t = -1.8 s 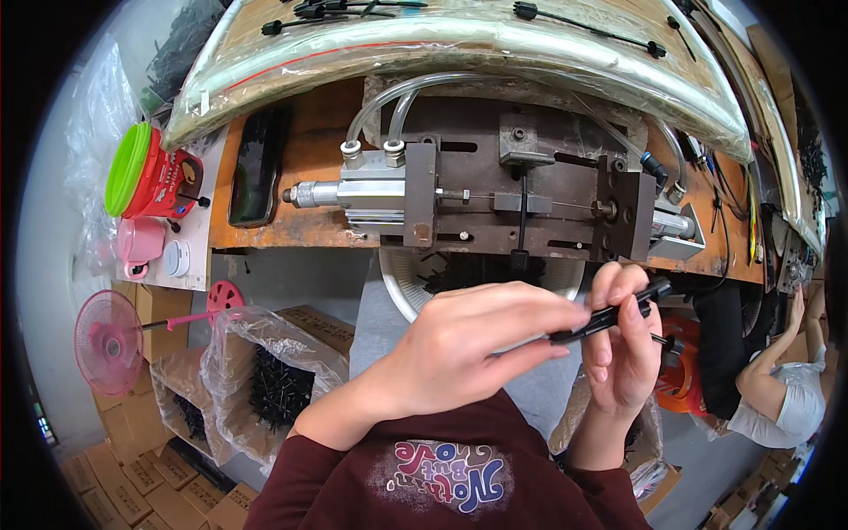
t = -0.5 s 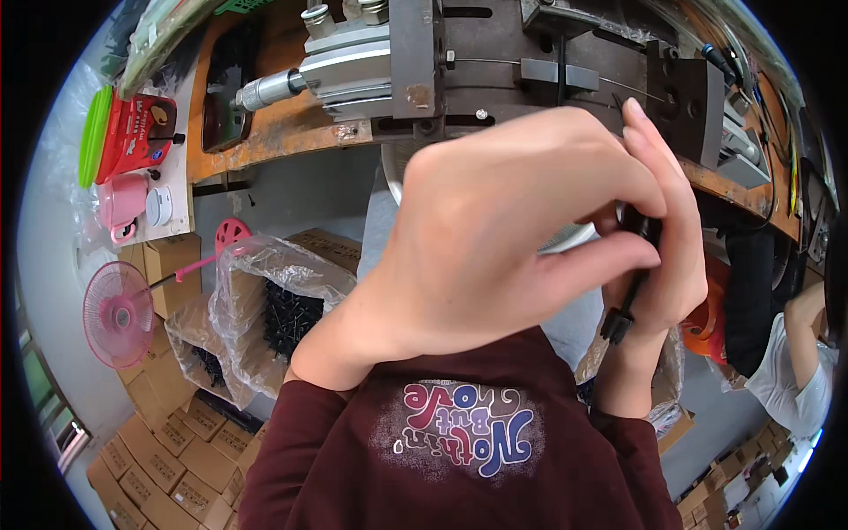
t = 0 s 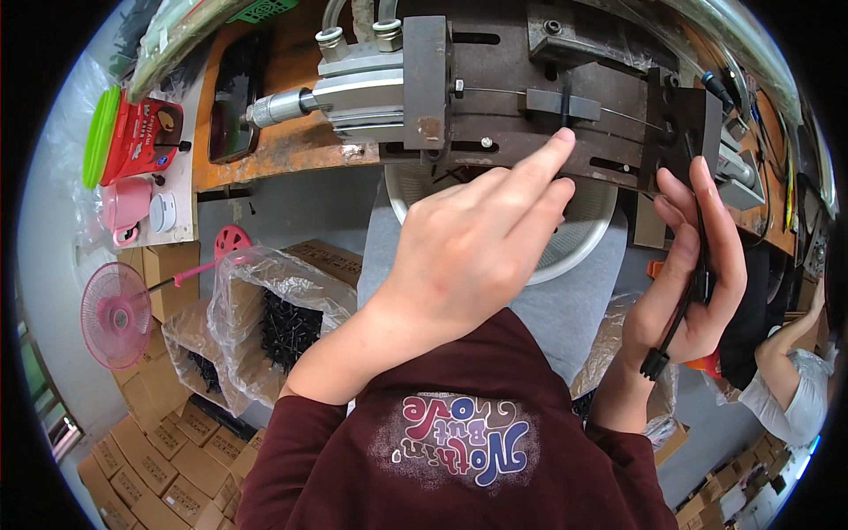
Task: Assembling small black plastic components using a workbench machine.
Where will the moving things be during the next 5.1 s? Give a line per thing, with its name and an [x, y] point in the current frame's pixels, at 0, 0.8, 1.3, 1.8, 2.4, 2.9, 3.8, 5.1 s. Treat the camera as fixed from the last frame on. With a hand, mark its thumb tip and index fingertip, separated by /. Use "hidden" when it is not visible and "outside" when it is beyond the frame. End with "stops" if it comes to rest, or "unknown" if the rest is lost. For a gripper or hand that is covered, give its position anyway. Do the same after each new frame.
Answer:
black plastic wand with cap: [701, 245] [651, 265] [574, 141] [567, 93] [576, 135] [461, 264] [558, 259] hidden
black plastic wand with cap: [670, 331] [628, 336] [664, 323] [695, 331] [701, 332] [551, 292] [559, 103] [537, 206]
left hand: [542, 217]/[564, 184] [604, 290]/[634, 226] [559, 228]/[579, 193] [554, 192]/[553, 169] [561, 218]/[564, 173] [531, 341]/[563, 270] [545, 209]/[552, 176] [537, 231]/[585, 245]
right hand: [694, 224]/[707, 177] [620, 230]/[680, 149] [649, 228]/[719, 182] [689, 282]/[645, 256] [681, 301]/[655, 291] [546, 230]/[568, 215] [489, 239]/[492, 238] [512, 249]/[520, 246]

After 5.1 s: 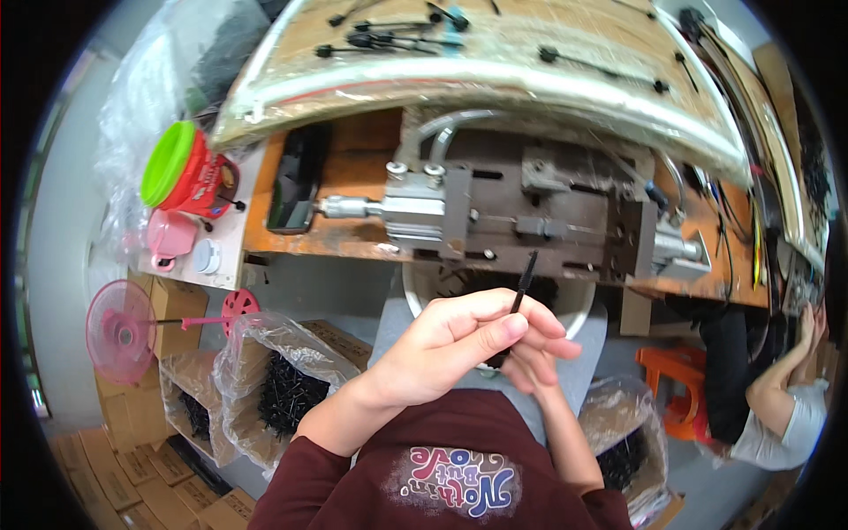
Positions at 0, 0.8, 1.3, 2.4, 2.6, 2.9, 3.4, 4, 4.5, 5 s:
black plastic wand with cap: hidden hidden [536, 340] [549, 325] [571, 297] [555, 395] outside hidden hidden hidden
black plastic wand with cap: [229, 201] [229, 201] [229, 201] [229, 201] [229, 201] [229, 201] [229, 201] [232, 196] [234, 204] [519, 330]
right hand: [505, 340]/[513, 338] [510, 354]/[521, 355] [526, 338]/[540, 330] [581, 300]/[566, 291] [619, 244]/[601, 238] [771, 164]/[756, 144] [673, 286]/[663, 275] [619, 302]/[613, 282] [620, 318]/[616, 300] [564, 298]/[547, 288]

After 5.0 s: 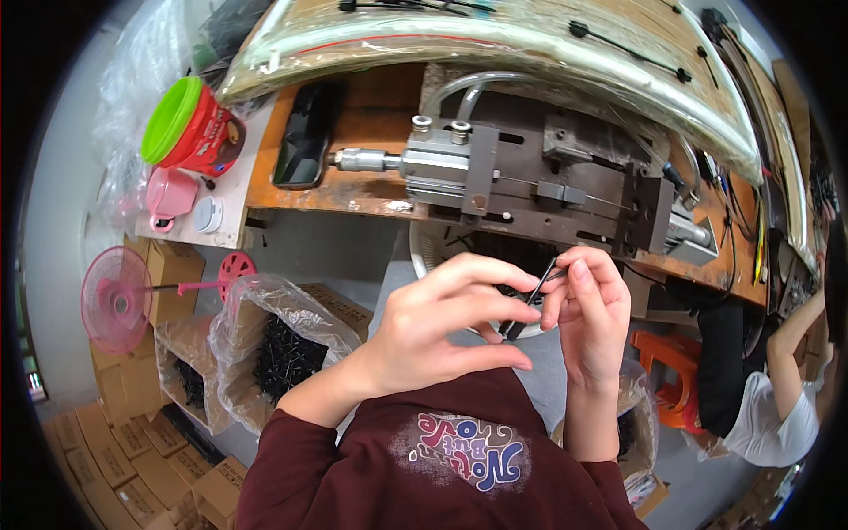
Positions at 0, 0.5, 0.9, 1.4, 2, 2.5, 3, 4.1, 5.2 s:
black plastic wand with cap: [533, 294] [556, 300] [554, 304] [557, 307] [559, 297] [560, 189] [563, 188] hidden hidden
black plastic wand with cap: [602, 38] [602, 38] [602, 38] [602, 38] [602, 38] [602, 38] [602, 38] [596, 105] hidden
black plastic wand with cap: [664, 66] [664, 66] [664, 66] [664, 66] [664, 66] [664, 66] [664, 66] hidden [556, 203]
left hand: [515, 349]/[524, 316] [503, 363]/[520, 343] [505, 363]/[518, 345] [506, 366]/[518, 346] [512, 358]/[529, 335] [545, 260]/[553, 237] [547, 263]/[556, 239] [578, 168]/[594, 127] [542, 278]/[554, 255]
right hand: [578, 265]/[561, 254] [592, 259]/[566, 268] [582, 273]/[561, 271] [580, 282]/[562, 275] [568, 286]/[554, 290] [590, 289]/[586, 277] [704, 105]/[709, 86] [546, 270]/[556, 250] [691, 109]/[703, 96]

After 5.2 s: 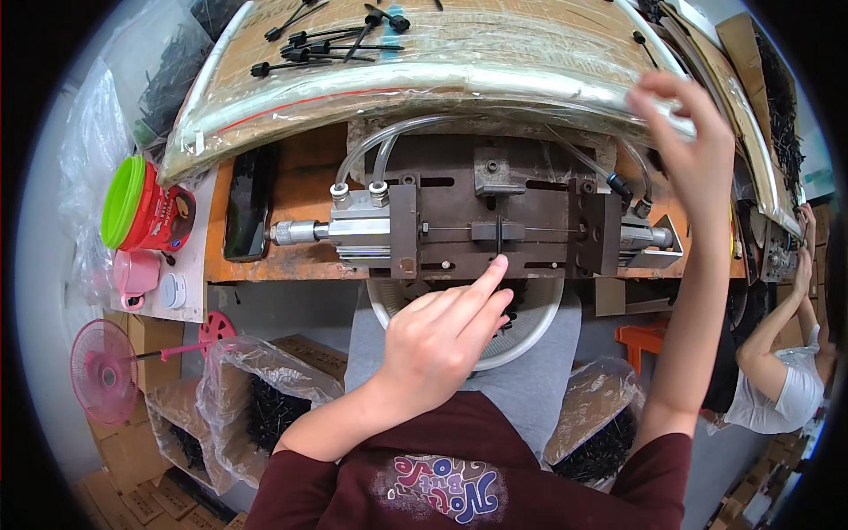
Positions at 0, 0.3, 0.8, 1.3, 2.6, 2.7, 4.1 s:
black plastic wand with cap: [500, 236] [500, 217] [506, 221] hidden hidden hidden hidden
black plastic wand with cap: [645, 49] [619, 44] [620, 49] [429, 250] [503, 220] [502, 219] hidden
small bunch of black plastic wands: [325, 48] [325, 48] [325, 48] [325, 48] [531, 46] [532, 46] [546, 308]
left hand: [493, 318]/[500, 294] [499, 297]/[501, 276] [509, 311]/[516, 271] [412, 290]/[416, 235] [500, 311]/[498, 286] [500, 309]/[497, 286] [520, 336]/[525, 277]
right hand: [631, 106]/[643, 89] [639, 65]/[638, 52] [636, 66]/[639, 61] [475, 206]/[453, 164] [528, 57]/[517, 31] [532, 59]/[520, 35] [558, 302]/[544, 257]

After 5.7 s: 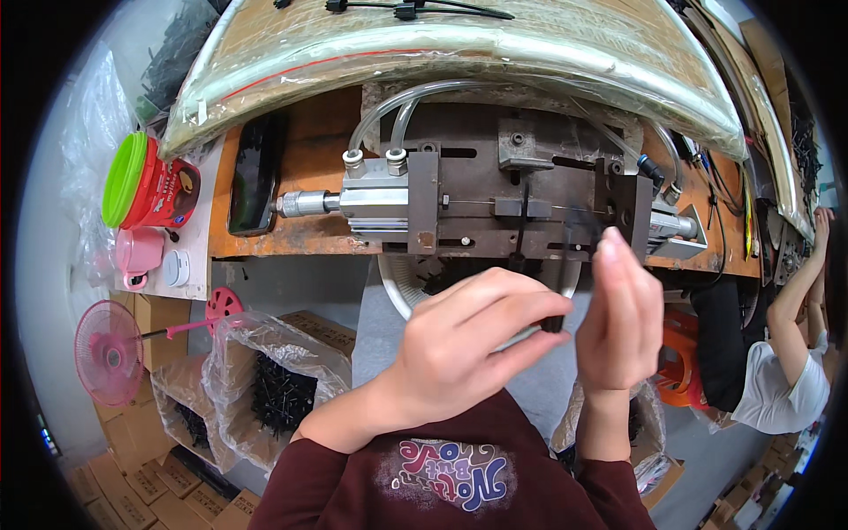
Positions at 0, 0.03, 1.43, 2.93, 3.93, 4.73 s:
small bunch of black plastic wands: [600, 232] [602, 225] [608, 267] hidden hidden hidden
black plastic wand with cap: [457, 7] [457, 7] [457, 7] outside [527, 229] [521, 202]
black plastic wand with cap: [444, 12] [444, 12] [444, 12] [418, 7] [597, 220] [585, 259]
left hand: [552, 340]/[562, 300] [542, 331]/[552, 295] [515, 297]/[531, 270] [521, 291]/[522, 269] [522, 300]/[530, 266] [522, 286]/[524, 254]
right hand: [591, 272]/[602, 242] [599, 268]/[614, 240] [590, 287]/[600, 253] [443, 13]/outside [570, 272]/[577, 248] [566, 295]/[578, 273]

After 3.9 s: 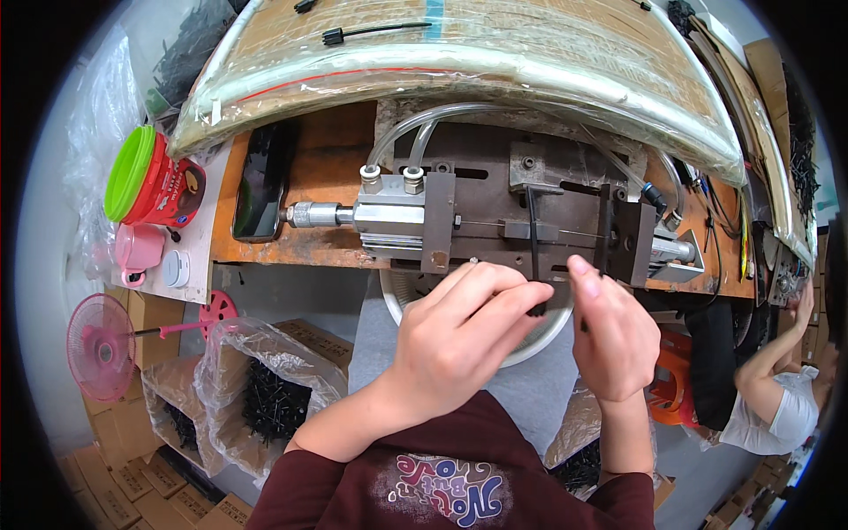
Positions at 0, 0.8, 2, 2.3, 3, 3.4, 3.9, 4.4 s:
black plastic wand with cap: [534, 252] [531, 227] hidden hidden hidden hidden hidden hidden
black plastic wand with cap: [602, 245] [587, 282] [531, 258] hidden hidden hidden hidden hidden
pile of black plastic wands: hidden hidden outside outside outside outside [485, 11] [494, 8]
left hand: [526, 320]/[537, 288] [528, 308]/[532, 277] outside outside outside outside outside outside
right hand: [574, 295]/[583, 273] [568, 317]/[582, 296] [521, 325]/[534, 298] [578, 26]/[592, 8] outside outside outside outside

